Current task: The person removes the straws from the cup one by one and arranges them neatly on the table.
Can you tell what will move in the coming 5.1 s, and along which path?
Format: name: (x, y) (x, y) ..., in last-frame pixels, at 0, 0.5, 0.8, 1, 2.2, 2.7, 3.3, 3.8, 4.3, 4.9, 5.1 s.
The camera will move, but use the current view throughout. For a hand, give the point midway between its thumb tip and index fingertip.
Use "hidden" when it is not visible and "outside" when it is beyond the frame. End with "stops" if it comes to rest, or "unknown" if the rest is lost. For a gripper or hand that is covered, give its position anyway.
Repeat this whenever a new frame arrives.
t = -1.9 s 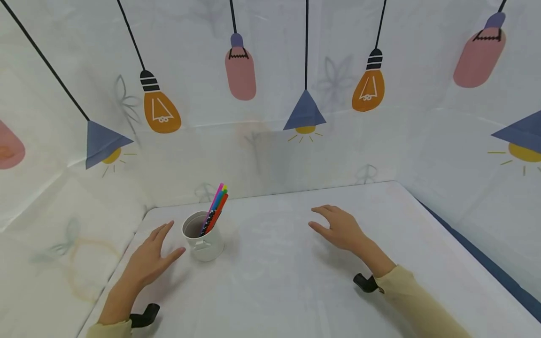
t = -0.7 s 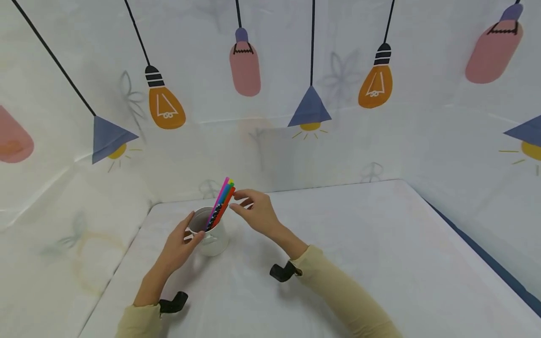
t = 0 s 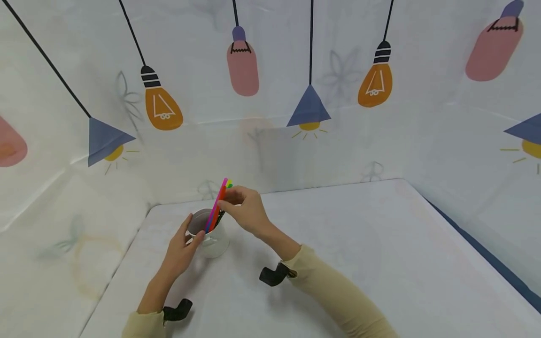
red-orange straw: (217, 209) (235, 185) (248, 187) (249, 194) (254, 224) (253, 227) (252, 229) (250, 229) (249, 228) (247, 239) (247, 239)
right hand: (217, 202) (241, 158) (256, 150) (257, 158) (253, 196) (253, 202) (253, 208) (253, 209) (253, 209) (247, 203) (236, 198)

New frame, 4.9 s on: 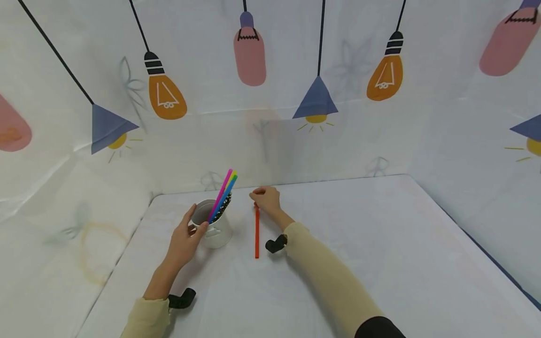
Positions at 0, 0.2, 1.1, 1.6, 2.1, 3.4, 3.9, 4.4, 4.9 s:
yellow straw: (232, 177) (232, 177) (220, 198) (220, 199) (227, 198) (281, 196) (277, 211) (274, 218) (272, 221)
right hand: (251, 195) (241, 191) (217, 202) (217, 200) (230, 196) (285, 160) (277, 179) (271, 190) (270, 197)

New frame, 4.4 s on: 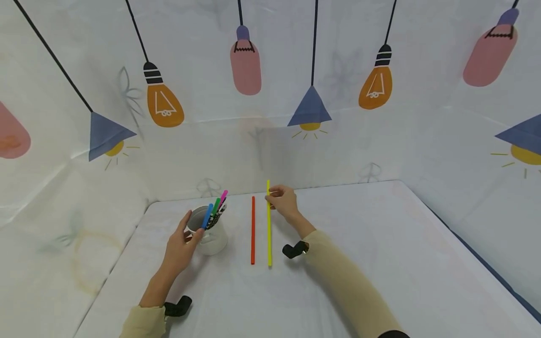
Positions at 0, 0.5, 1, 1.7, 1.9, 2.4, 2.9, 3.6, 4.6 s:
yellow straw: (270, 223) (267, 227) (268, 228) (267, 229) (267, 229) (266, 229) (266, 229) (265, 230) (267, 242)
right hand: (267, 195) (266, 203) (266, 205) (264, 206) (264, 206) (264, 206) (264, 207) (264, 206) (225, 198)

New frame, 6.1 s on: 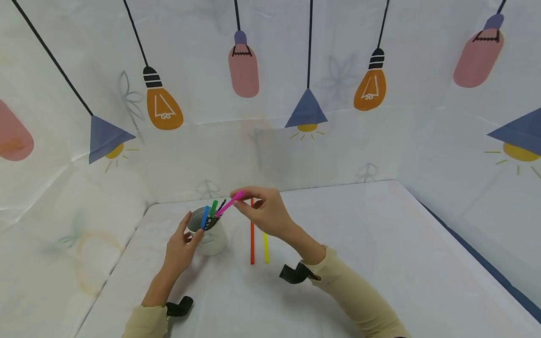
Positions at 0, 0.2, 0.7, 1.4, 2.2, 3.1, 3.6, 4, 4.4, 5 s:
pink straw: (229, 204) (237, 201) (262, 199) (286, 220) (278, 223) (275, 227) stops
right hand: (231, 202) (243, 197) (281, 184) (289, 181) (276, 193) (271, 201) (272, 204) stops

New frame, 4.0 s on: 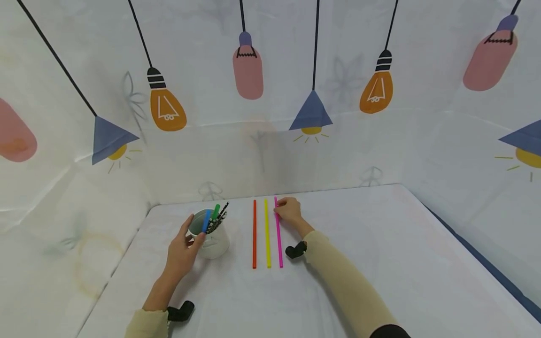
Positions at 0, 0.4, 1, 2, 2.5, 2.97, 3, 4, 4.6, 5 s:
green straw: (216, 213) (216, 213) (216, 213) (216, 213) (216, 213) (216, 213) (216, 213) (215, 215) (215, 213) (236, 196)
right hand: (276, 208) (276, 208) (277, 209) (277, 209) (256, 205) (222, 205) (220, 206) (212, 213) (210, 221) (243, 191)

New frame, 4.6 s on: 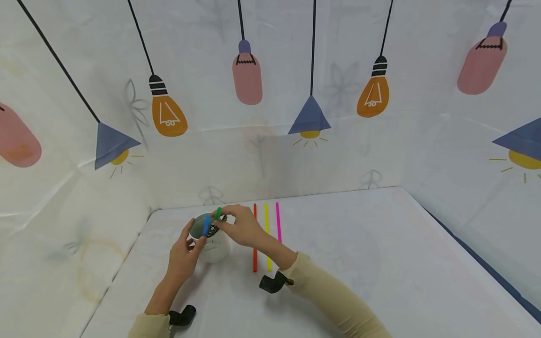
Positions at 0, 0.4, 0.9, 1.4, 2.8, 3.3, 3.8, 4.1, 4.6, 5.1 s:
green straw: (216, 216) (236, 198) (272, 185) (288, 212) (294, 235) stops
right hand: (211, 223) (243, 193) (287, 164) (289, 185) (292, 213) (291, 214) (291, 215) (291, 215) (290, 215) (278, 207)

